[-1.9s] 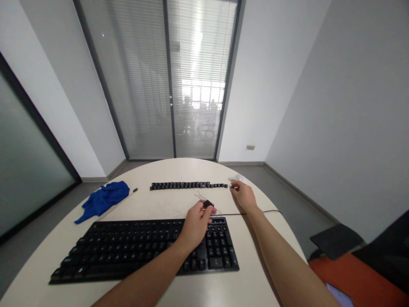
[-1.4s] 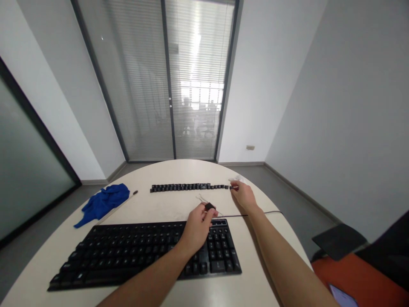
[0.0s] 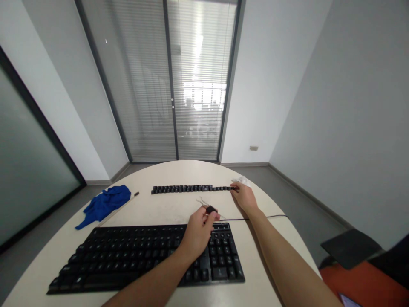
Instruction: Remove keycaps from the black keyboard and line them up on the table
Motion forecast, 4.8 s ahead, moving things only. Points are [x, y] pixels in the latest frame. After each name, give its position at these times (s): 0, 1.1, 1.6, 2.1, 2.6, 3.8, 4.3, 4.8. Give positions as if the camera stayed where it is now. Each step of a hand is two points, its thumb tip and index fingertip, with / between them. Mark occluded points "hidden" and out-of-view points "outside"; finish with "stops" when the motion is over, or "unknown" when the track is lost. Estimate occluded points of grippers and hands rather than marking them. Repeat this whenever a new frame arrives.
black keyboard: [154, 255] [156, 261] [218, 262] [224, 257] stops
wire keycap puller with black handle: [212, 211] [165, 193] [153, 211] [153, 223] [154, 226] [160, 222] [157, 220] [152, 213]
left hand: [216, 212]/[218, 214] [172, 194]/[173, 195] [159, 214]/[160, 218] [156, 229]/[153, 235] [156, 232]/[154, 238] [164, 226]/[157, 236] [164, 224]/[162, 232] [161, 213]/[159, 216]
right hand: [233, 190]/[231, 186] [172, 281]/[172, 233] [232, 245]/[231, 230] [166, 233]/[167, 225] [168, 231]/[164, 226] [178, 226]/[172, 221] stops

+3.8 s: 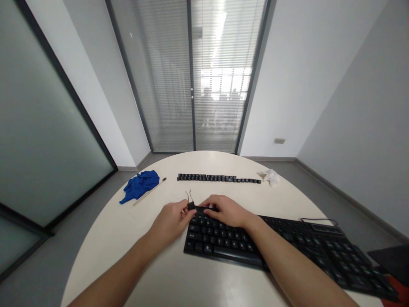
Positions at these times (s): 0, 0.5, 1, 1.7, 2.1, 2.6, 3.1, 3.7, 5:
wire keycap puller with black handle: [191, 206] [188, 204] [183, 197] [186, 200] stops
black keycap: [194, 214] [194, 214] [196, 210] [202, 207] [201, 207] [201, 205] [203, 202] [203, 202] [202, 207]
left hand: [195, 211]/[189, 218] [195, 208]/[193, 215] [192, 198]/[189, 201] [195, 200]/[192, 201] [195, 199]/[192, 202] [194, 198]/[191, 200] [194, 199]/[194, 201] stops
right hand: [206, 212]/[200, 207] [206, 212]/[200, 207] [205, 212]/[199, 207] [204, 206]/[204, 206] [201, 206]/[201, 206] [200, 205]/[202, 203] [202, 208]/[203, 200] [201, 206]/[206, 201] [207, 209]/[204, 202]

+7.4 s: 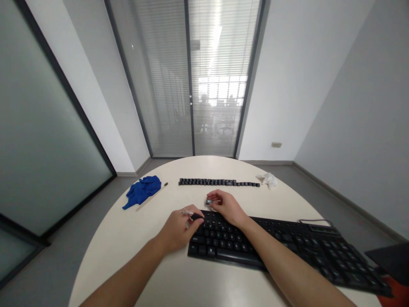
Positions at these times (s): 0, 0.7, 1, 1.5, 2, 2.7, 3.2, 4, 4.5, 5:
wire keycap puller with black handle: [196, 217] [167, 197] [150, 191] [153, 191] [155, 193] [183, 202] [198, 211] [200, 213] [200, 211] [196, 207]
black keycap: [209, 202] [187, 197] [180, 189] stops
left hand: [201, 219]/[205, 219] [174, 195]/[175, 199] [158, 187]/[159, 193] [161, 189]/[162, 195] [164, 190]/[164, 195] [188, 202]/[191, 203] [203, 213]/[203, 214] [204, 218]/[201, 223] [204, 215]/[202, 221] [203, 211]/[203, 214]
right hand: [212, 206]/[207, 197] [193, 198]/[186, 196] [185, 189]/[179, 188] [183, 188]/[178, 186] [182, 188]/[177, 183] [190, 167]/[192, 170] [217, 218]/[212, 213] [216, 219]/[210, 215] unknown

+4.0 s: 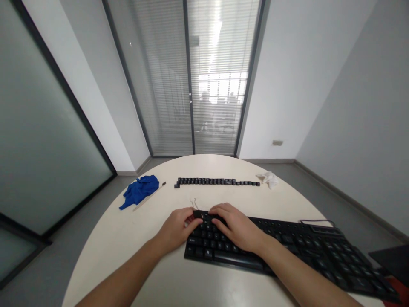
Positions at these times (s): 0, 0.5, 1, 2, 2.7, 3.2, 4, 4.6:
black keycap: [201, 223] [201, 223] [206, 224] [211, 221] [209, 222] [211, 224] [210, 221] [211, 220]
left hand: [201, 219]/[199, 224] [202, 216]/[199, 222] [201, 212]/[200, 215] [208, 223]/[210, 223] [202, 213]/[202, 214] stops

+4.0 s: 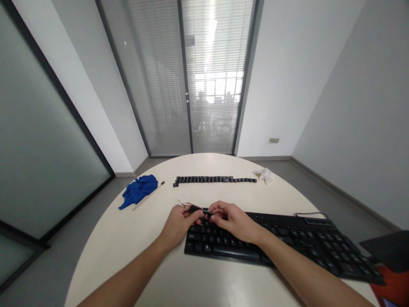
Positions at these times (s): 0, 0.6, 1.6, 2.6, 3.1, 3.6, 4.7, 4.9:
wire keycap puller with black handle: [195, 210] [195, 211] [197, 214] [196, 214] [192, 210] [187, 208] [187, 215] [187, 216]
black keycap: [208, 217] [210, 216] [210, 216] [211, 215] [215, 208] [207, 206] [180, 181] [179, 181]
left hand: [204, 212]/[202, 215] [204, 213]/[202, 213] [207, 218]/[207, 217] [205, 216]/[205, 214] [197, 213]/[199, 213] [192, 210]/[193, 212] [193, 218]/[196, 219] [193, 217]/[195, 218]
right hand: [211, 218]/[208, 215] [212, 220]/[207, 215] [211, 222]/[207, 215] [212, 221]/[207, 212] [215, 213]/[213, 202] [213, 208]/[205, 206] [185, 186]/[179, 177] [185, 186]/[179, 177]

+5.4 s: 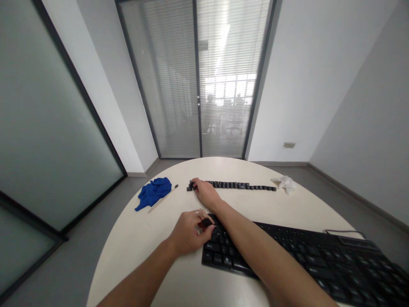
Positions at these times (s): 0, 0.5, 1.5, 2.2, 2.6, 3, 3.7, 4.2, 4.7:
wire keycap puller with black handle: [205, 223] [205, 223] [222, 226] [220, 217] [211, 212] [214, 219] [216, 227] [216, 221] [217, 222]
left hand: [211, 226]/[213, 227] [211, 226]/[213, 227] [227, 231]/[224, 231] [225, 222]/[223, 229] [221, 216]/[218, 218] [224, 223]/[225, 223] [226, 229]/[229, 228] stops
right hand: [198, 189]/[192, 181] [198, 189]/[191, 182] [233, 219]/[230, 220] [234, 222]/[229, 222] [230, 228]/[226, 224] [228, 232]/[227, 225] [228, 233]/[228, 227] [231, 229]/[226, 223] [229, 228]/[227, 223]

